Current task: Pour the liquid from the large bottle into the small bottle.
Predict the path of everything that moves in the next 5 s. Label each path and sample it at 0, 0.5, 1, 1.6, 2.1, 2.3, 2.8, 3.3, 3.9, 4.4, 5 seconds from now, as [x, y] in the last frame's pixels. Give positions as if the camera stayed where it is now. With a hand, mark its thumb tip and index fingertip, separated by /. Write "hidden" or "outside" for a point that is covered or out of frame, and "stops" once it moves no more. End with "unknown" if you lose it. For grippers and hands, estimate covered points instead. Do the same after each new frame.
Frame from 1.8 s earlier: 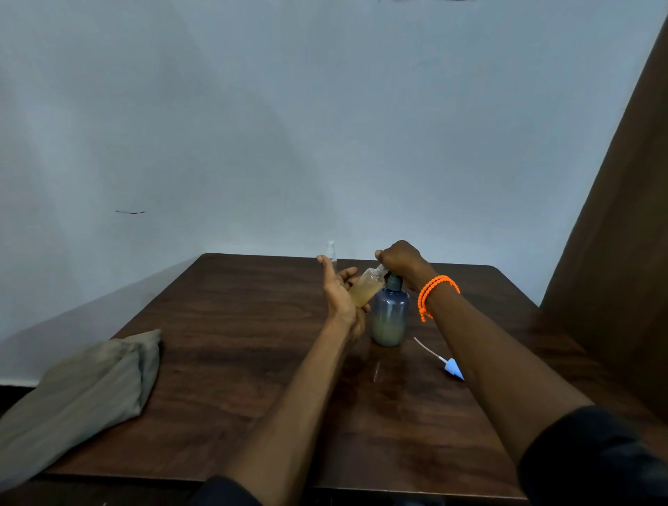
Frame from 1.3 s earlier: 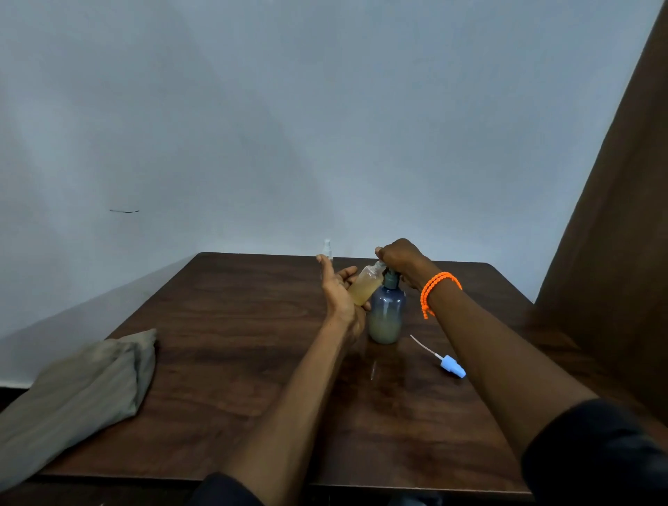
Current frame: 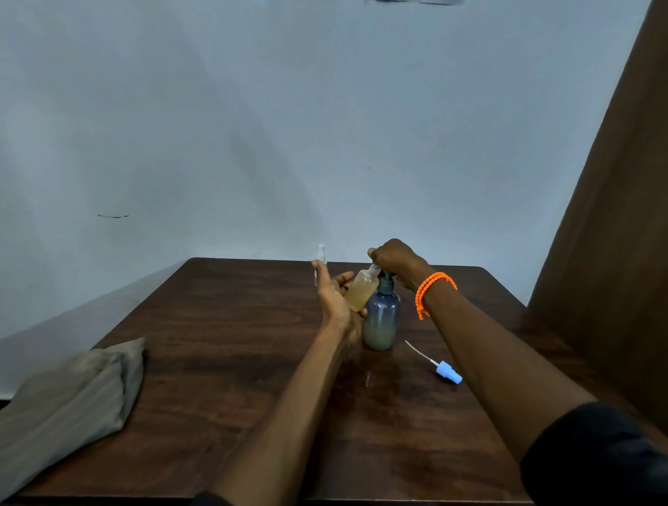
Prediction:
left hand: [313, 260]/[351, 278] [318, 259]/[364, 275] [317, 261]/[366, 279] stops

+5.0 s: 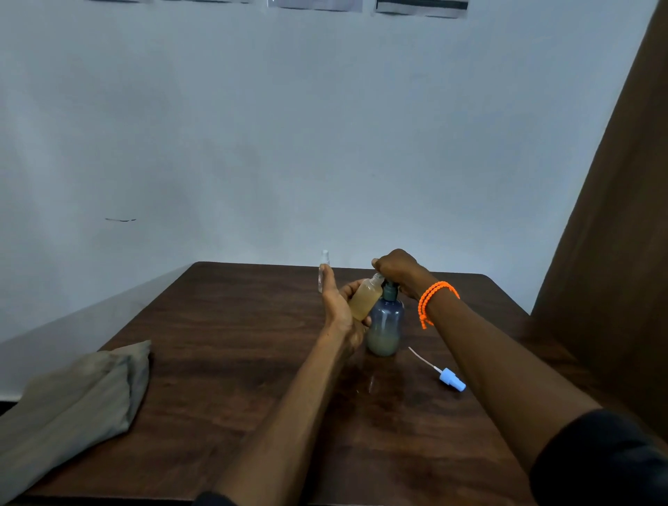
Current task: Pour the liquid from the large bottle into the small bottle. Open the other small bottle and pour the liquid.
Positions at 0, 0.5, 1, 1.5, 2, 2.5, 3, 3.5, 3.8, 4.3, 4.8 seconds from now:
small round bottle of yellow liquid: [365, 297] [364, 298] [365, 298] [365, 298] [362, 302] [351, 303] [354, 307] stops
small clear spray bottle: [323, 276] [323, 276] [323, 276] [323, 276] [323, 276] [323, 276] [323, 276] [323, 276] [321, 267] [317, 288] [340, 306]
white spray cap with tube: [326, 257] [326, 257] [326, 257] [326, 257] [326, 257] [326, 257] [326, 257] [326, 257] [320, 249] [323, 256] [356, 264]
left hand: [324, 265]/[370, 287] [323, 266]/[369, 287] [322, 265]/[368, 286] [323, 264]/[370, 285] [366, 305]/[369, 292] [363, 308]/[352, 292] [364, 312]/[348, 287] [333, 284]/[313, 262] [329, 274]/[321, 272] [333, 299]/[322, 284] [343, 316]/[353, 303]
right hand: [379, 265]/[383, 271] [378, 267]/[382, 272] [376, 266]/[382, 273] [381, 265]/[383, 273] [376, 261]/[376, 268] [377, 256]/[378, 264] [375, 254]/[378, 265] [393, 223]/[386, 255] [376, 221]/[393, 224] [322, 274]/[321, 265] [367, 269]/[351, 268]

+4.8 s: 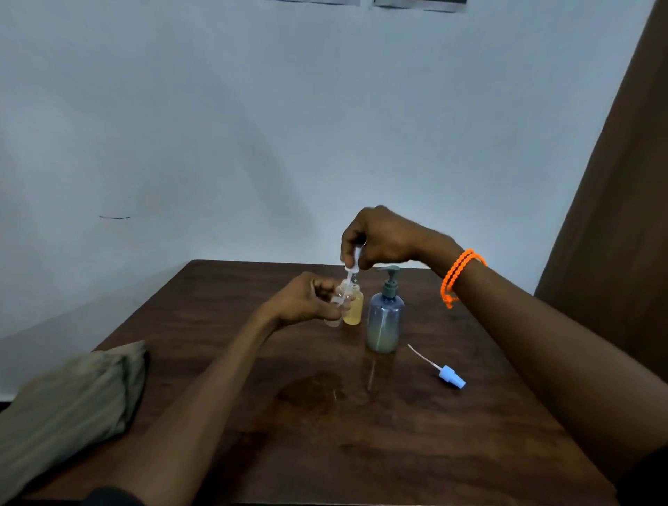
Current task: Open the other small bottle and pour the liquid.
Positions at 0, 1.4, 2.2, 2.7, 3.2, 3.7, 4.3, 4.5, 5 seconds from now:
small clear spray bottle: [339, 304] [372, 283] [373, 284] [373, 282] [358, 284] [372, 281] stops
white spray cap with tube: [355, 261] [430, 343] stops
left hand: [341, 313]/[352, 301] [379, 295]/[375, 272] [394, 302]/[380, 276] [402, 315]/[374, 271] [391, 314]/[354, 269] [402, 317]/[371, 269] stops
right hand: [366, 266]/[350, 265] [376, 259]/[378, 261] [383, 264]/[383, 267] [381, 259]/[381, 264] [368, 259]/[369, 262] [383, 259]/[385, 264] stops

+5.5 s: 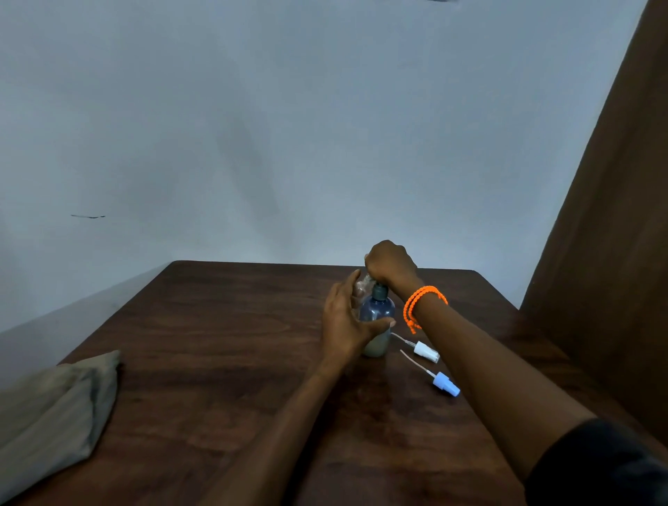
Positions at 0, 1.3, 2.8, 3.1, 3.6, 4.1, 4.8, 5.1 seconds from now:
left hand: [392, 322]/[358, 271] [392, 322]/[357, 286] stops

